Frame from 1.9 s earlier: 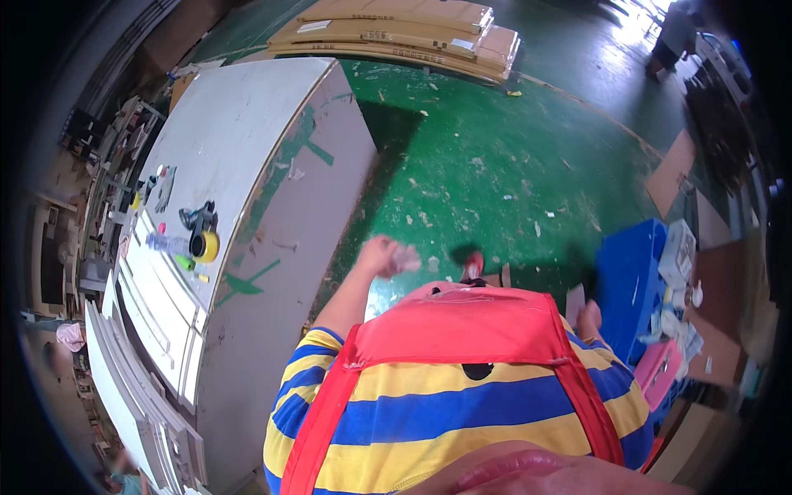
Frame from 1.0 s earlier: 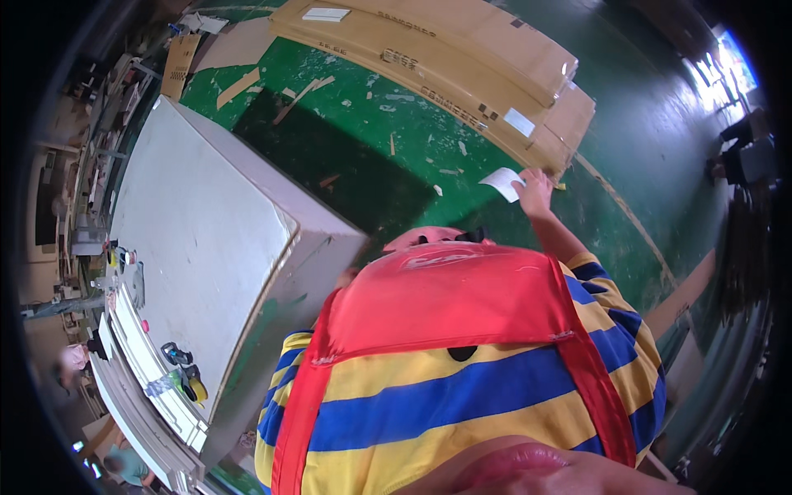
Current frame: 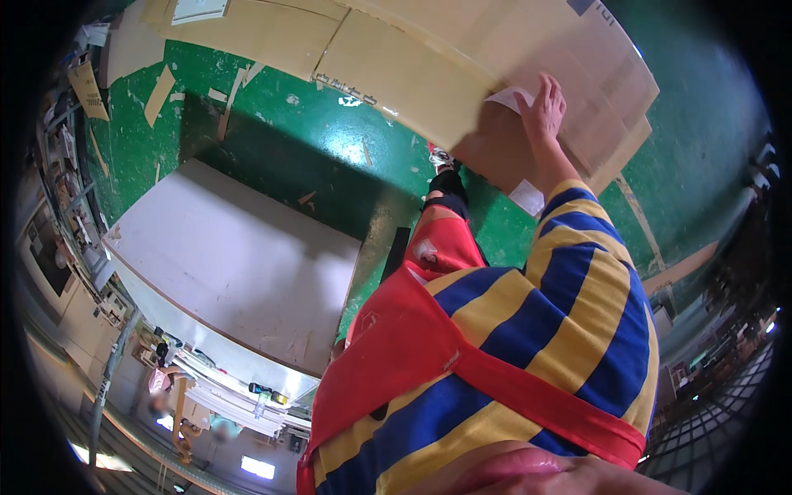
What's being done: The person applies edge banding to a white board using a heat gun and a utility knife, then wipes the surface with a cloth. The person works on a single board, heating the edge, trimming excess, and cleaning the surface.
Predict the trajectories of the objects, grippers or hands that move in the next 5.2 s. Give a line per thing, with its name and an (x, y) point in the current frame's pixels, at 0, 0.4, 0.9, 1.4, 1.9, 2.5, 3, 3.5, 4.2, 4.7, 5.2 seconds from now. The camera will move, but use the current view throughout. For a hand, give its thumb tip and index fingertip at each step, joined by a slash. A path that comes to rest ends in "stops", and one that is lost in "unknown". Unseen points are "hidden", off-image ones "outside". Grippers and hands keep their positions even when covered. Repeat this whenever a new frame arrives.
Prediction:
beige cloth rag: hidden hidden hidden (343, 315) (263, 262) (130, 240) (103, 239) (90, 244) (99, 273) (112, 276) (122, 279)
left hand: (350, 338)/(349, 335) (354, 325)/(352, 322) (362, 325)/(363, 324) (331, 318)/(340, 322) (257, 268)/(265, 269) (120, 241)/(129, 241) (97, 244)/(102, 239) (89, 252)/(94, 252) (97, 272)/(100, 276) (128, 272)/(133, 272) (121, 280)/(124, 280)
right hand: (520, 90)/(536, 79) (468, 90)/(465, 76) (583, 99)/(587, 99) (486, 54)/(492, 43) (227, 106)/(231, 103) unknown

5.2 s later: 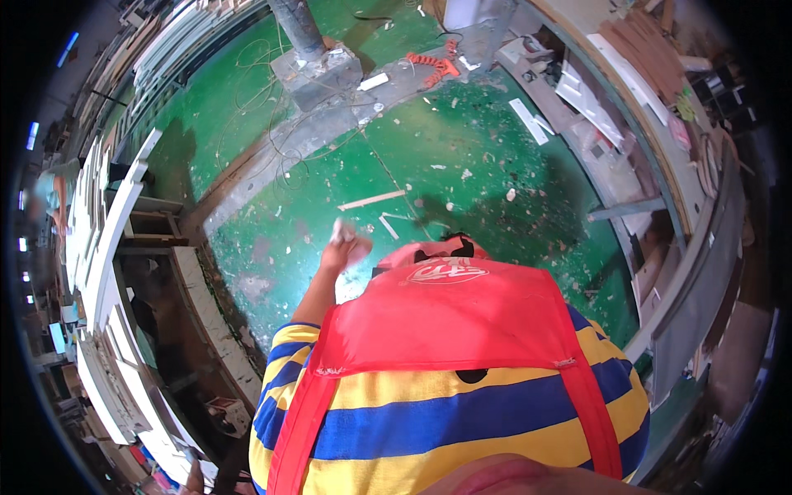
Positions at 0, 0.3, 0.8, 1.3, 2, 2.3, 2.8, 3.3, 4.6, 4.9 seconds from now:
beige cloth rag: (351, 243) (366, 115) (337, 19) outside outside outside outside outside outside outside
left hand: (351, 242)/(346, 234) (348, 130)/(343, 123) (312, 127)/(310, 133) outside outside outside outside outside outside outside
right hand: (520, 280)/(521, 284) (522, 198)/(519, 202) outside outside outside outside outside outside outside outside

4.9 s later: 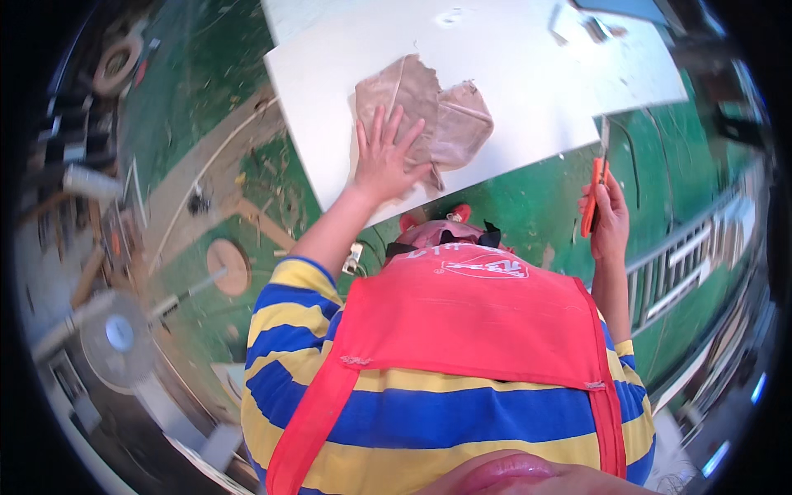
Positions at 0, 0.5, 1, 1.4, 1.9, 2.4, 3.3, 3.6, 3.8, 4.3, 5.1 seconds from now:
beige cloth rag: (423, 118) (496, 39) (509, 46) (510, 48) (515, 52) (485, 75) stops
orange utility knife: (595, 183) (599, 226) (595, 205) (595, 211) (567, 161) (552, 136) stops
grey work glove: hidden hidden hidden hidden hidden hidden hidden (509, 239) (560, 235) (517, 224) (516, 218)
left hand: (426, 163)/(417, 122) (488, 74)/(476, 40) (497, 76)/(488, 44) (499, 76)/(489, 43) (496, 71)/(488, 42) (449, 240)/(453, 229) (483, 228)/(478, 224) (473, 226)/(467, 226) (486, 218)/(476, 222) (515, 217)/(520, 211) (541, 199)/(531, 196)
right hand: (600, 185)/(600, 168) (602, 220)/(589, 207) (581, 214)/(583, 199) (575, 216)/(590, 202) (548, 160)/(546, 147) (463, 236)/(461, 225) (459, 256)/(457, 252) (532, 253)/(526, 233) (565, 252)/(560, 250) (599, 222)/(568, 215) (506, 230)/(508, 225)

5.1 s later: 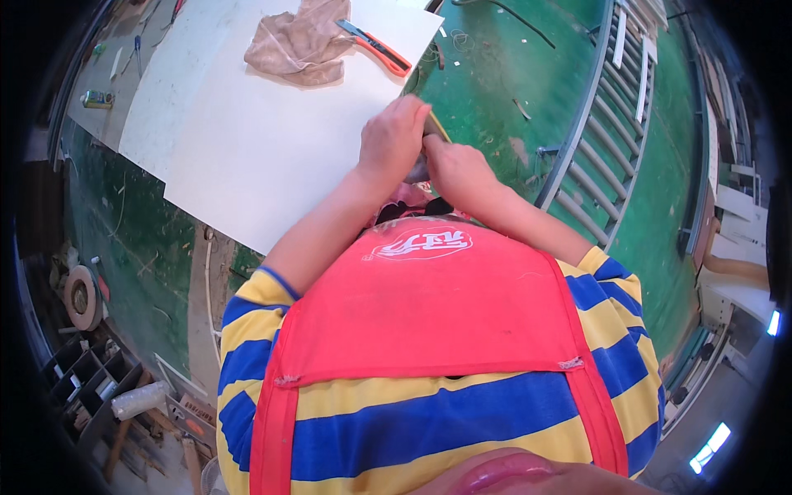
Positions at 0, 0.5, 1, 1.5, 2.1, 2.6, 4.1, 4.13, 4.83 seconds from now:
beige cloth rag: (298, 46) (298, 46) (298, 46) (307, 36) (298, 41) hidden (260, 105) (260, 107) (165, 143)
orange utility knife: (376, 48) (376, 48) (376, 48) (359, 24) (449, 9) hidden hidden hidden (347, 253)
white board: (285, 118) (285, 118) (285, 118) (285, 118) (285, 118) (285, 118) (285, 118) (285, 118) (256, 183)
grey work glove: (427, 139) (447, 75) (441, 67) hidden hidden hidden hidden hidden hidden
left hand: (425, 106)/(418, 112) (486, 105)/(482, 103) (483, 121)/(478, 119) (320, 65)/(299, 43) (329, 57)/(311, 36) unknown
right hand: (430, 155)/(430, 150) (439, 71)/(430, 66) (407, 58)/(402, 52) (365, 49)/(371, 38) (453, 34)/(452, 23) (417, 88)/(408, 70) (398, 102)/(395, 90) (389, 123)/(383, 109) (350, 212)/(339, 195)

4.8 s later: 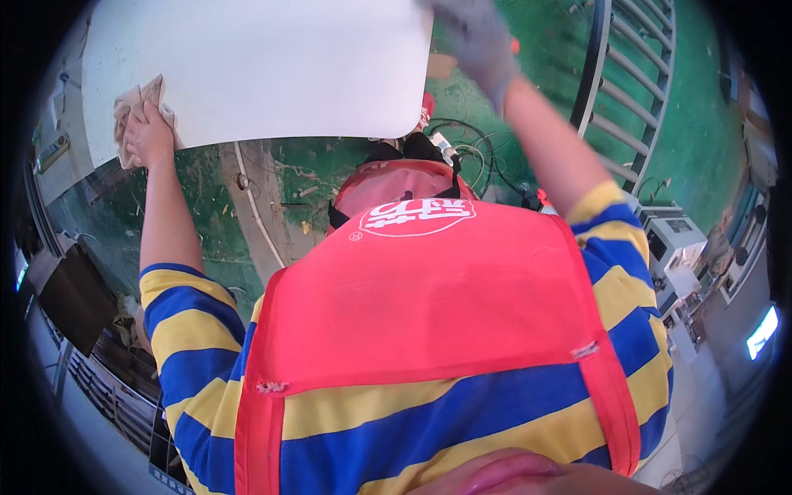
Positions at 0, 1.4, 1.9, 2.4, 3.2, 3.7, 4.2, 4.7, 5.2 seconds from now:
beige cloth rag: (140, 114) outside (261, 41) (241, 153) hidden (210, 178) (135, 52) (160, 58) (208, 101)
orange utility knife: (512, 47) hidden (440, 172) (515, 115) hidden (465, 119) (419, 106) (334, 160) (328, 244)
white board: (278, 62) (213, 95) (213, 95) outside hidden (183, 39) (276, 15) (308, 11) (289, 54)
left hand: (149, 101)/(130, 110) (260, 20)/outside (255, 94)/(272, 73) (256, 156)/(234, 136) unknown
right hand: (443, 29)/(422, 10) (394, 115)/(405, 98) (497, 165)/(486, 159) (540, 73)/(523, 82) unknown

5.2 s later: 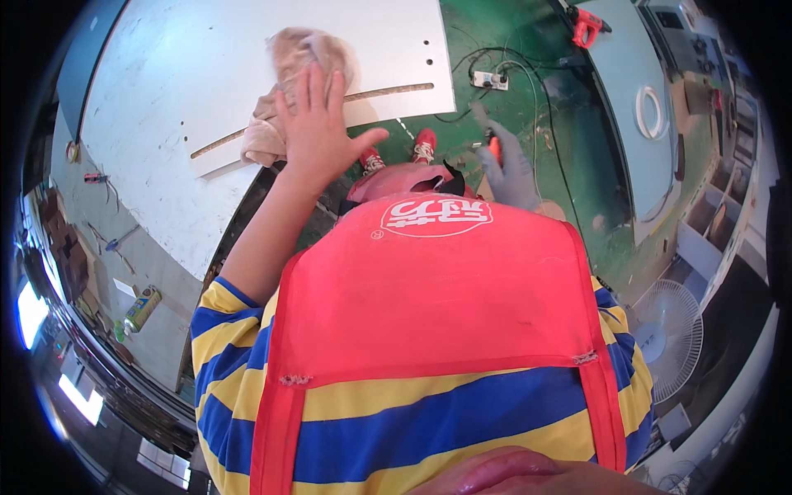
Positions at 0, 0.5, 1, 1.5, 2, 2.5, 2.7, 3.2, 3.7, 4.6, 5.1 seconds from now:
beige cloth rag: (295, 89) (305, 95) (302, 99) (300, 102) (301, 99) (302, 96) (301, 98) (300, 97) (269, 22) (288, 6) (290, 3)
orange utility knife: (491, 141) (476, 138) (457, 122) (470, 129) (468, 122) (466, 113) (464, 101) (453, 59) (455, 70) (444, 42) outside
left hand: (372, 121)/(337, 68) (359, 97)/(369, 58) unknown
right hand: (483, 149)/(493, 119) (467, 148)/(476, 116) (452, 139)/(463, 107) (468, 145)/(476, 123) (469, 137)/(473, 113) (465, 125)/(471, 101) (461, 110)/(468, 87) (450, 70)/(460, 48) (455, 83)/(457, 56) (449, 56)/(448, 31) outside

